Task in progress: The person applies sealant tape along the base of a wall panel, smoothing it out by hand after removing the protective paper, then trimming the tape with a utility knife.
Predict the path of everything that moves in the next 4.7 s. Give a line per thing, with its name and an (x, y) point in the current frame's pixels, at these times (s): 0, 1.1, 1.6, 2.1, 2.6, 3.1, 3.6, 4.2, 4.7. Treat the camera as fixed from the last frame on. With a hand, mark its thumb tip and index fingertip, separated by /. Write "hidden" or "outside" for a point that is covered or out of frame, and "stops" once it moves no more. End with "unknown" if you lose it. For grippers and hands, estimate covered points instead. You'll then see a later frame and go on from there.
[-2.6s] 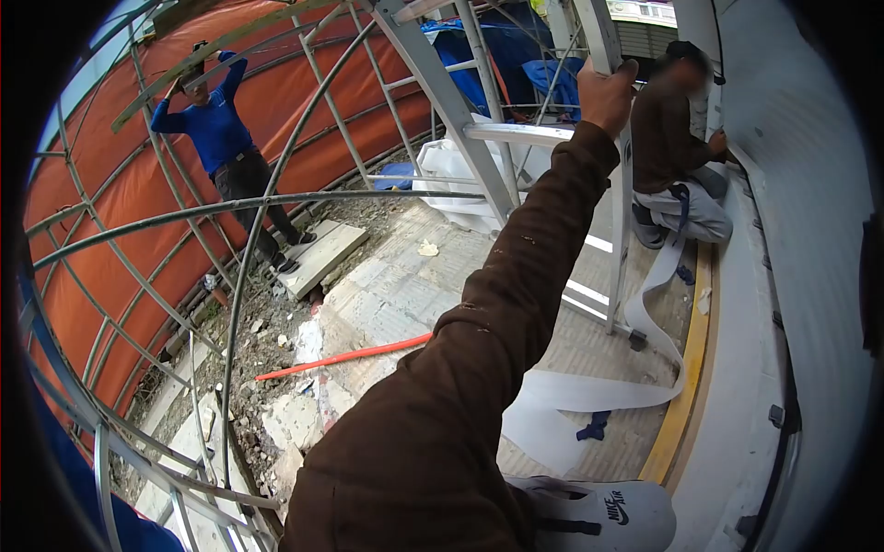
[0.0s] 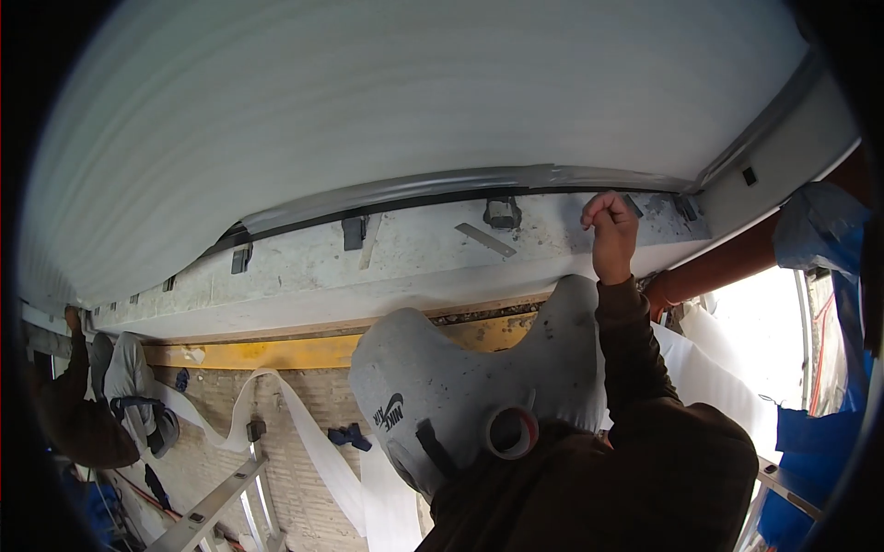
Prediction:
right hand: (592, 208)/(591, 210) (343, 362)/(352, 353) (343, 370)/(355, 362) (342, 373)/(357, 358) (347, 378)/(350, 372) (343, 383)/(348, 375) (341, 385)/(350, 377) (341, 379)/(350, 372) (341, 377)/(350, 371)

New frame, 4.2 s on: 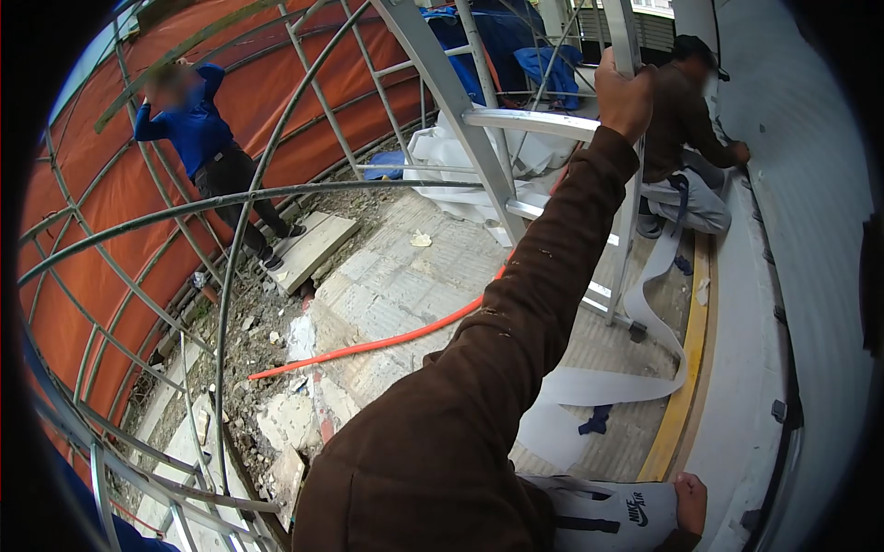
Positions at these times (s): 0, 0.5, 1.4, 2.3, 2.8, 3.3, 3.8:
right hand: (681, 477)/(676, 482) (681, 477)/(676, 483) (686, 475)/(683, 477) (730, 460)/(767, 448) (757, 448)/(798, 423) (766, 456)/(800, 423) (747, 496)/(779, 473)

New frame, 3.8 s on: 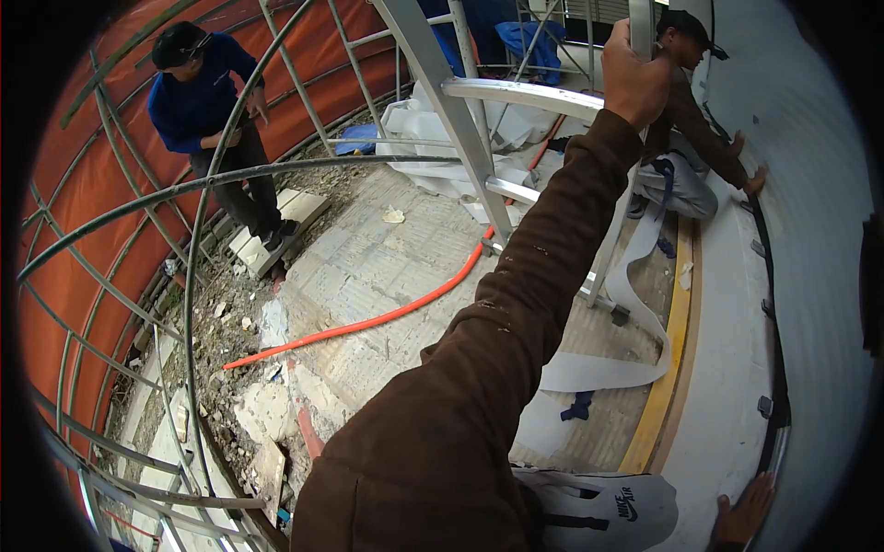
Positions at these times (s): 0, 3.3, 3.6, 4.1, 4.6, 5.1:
right hand: (733, 492)/(765, 472) outside unknown

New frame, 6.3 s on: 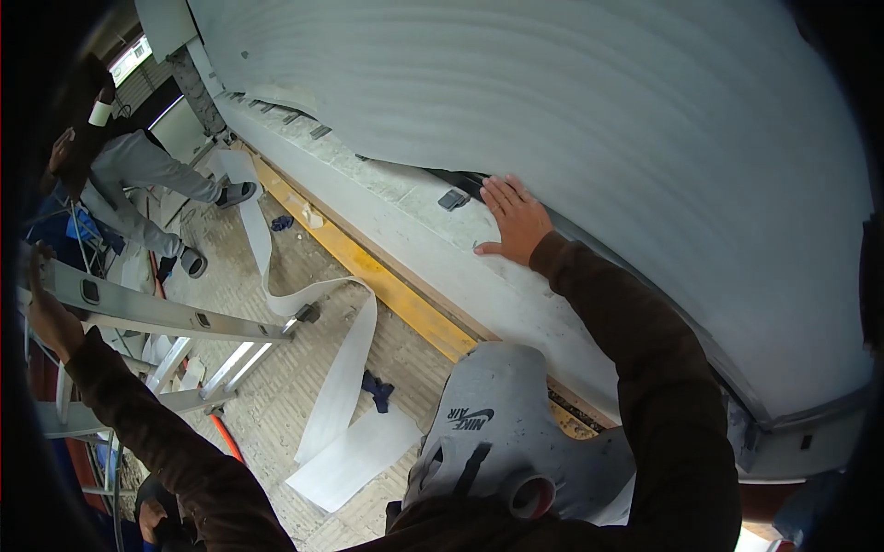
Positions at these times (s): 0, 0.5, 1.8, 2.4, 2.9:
right hand: (478, 249)/(486, 187) (462, 250)/(464, 195) (445, 336)/(449, 314) (495, 229)/(496, 187) (482, 229)/(495, 181)

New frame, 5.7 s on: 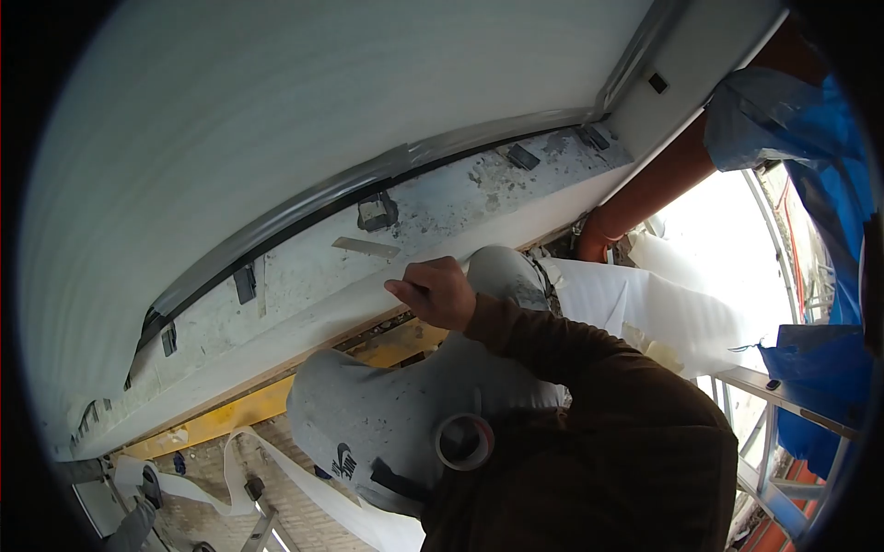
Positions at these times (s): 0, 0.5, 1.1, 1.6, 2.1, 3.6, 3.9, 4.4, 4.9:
roll of gray duct tape: (464, 442) (464, 442) (464, 442) (428, 444) (277, 404) (394, 388) (400, 393) (425, 382) (425, 381)

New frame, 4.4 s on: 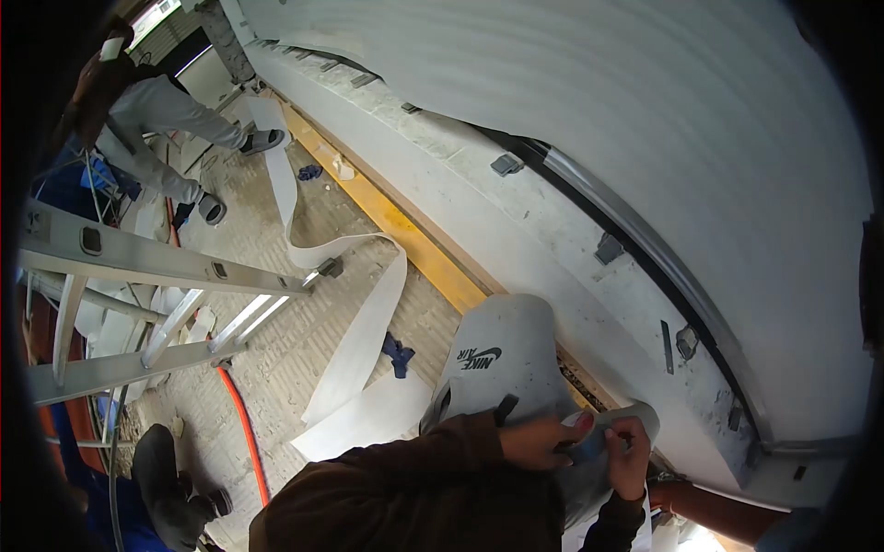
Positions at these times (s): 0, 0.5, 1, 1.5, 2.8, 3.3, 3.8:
roll of gray duct tape: (584, 437) (587, 439) (591, 432) (591, 432) (590, 415) (595, 423) (599, 431)
left hand: (568, 462)/(580, 439) (580, 456)/(591, 418) (579, 460)/(587, 427) (579, 458)/(585, 433) (576, 455)/(579, 426) unknown
right hand: (608, 434)/(613, 431) (611, 425)/(616, 426) (612, 415)/(617, 414) (608, 421)/(616, 418) (615, 414)/(619, 414) unknown

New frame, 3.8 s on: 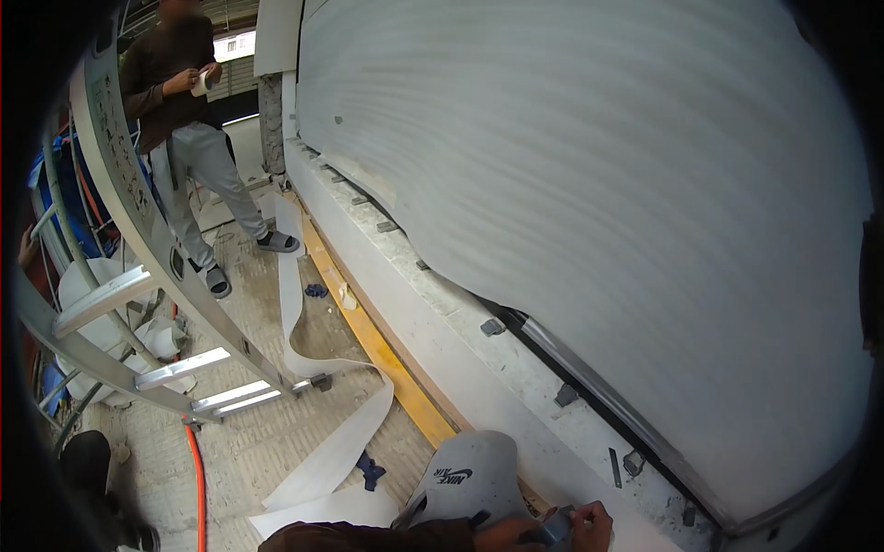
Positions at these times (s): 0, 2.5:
left hand: (541, 550)/(541, 537) outside/(567, 533)
right hand: (576, 514)/(581, 516) (669, 518)/(673, 524)

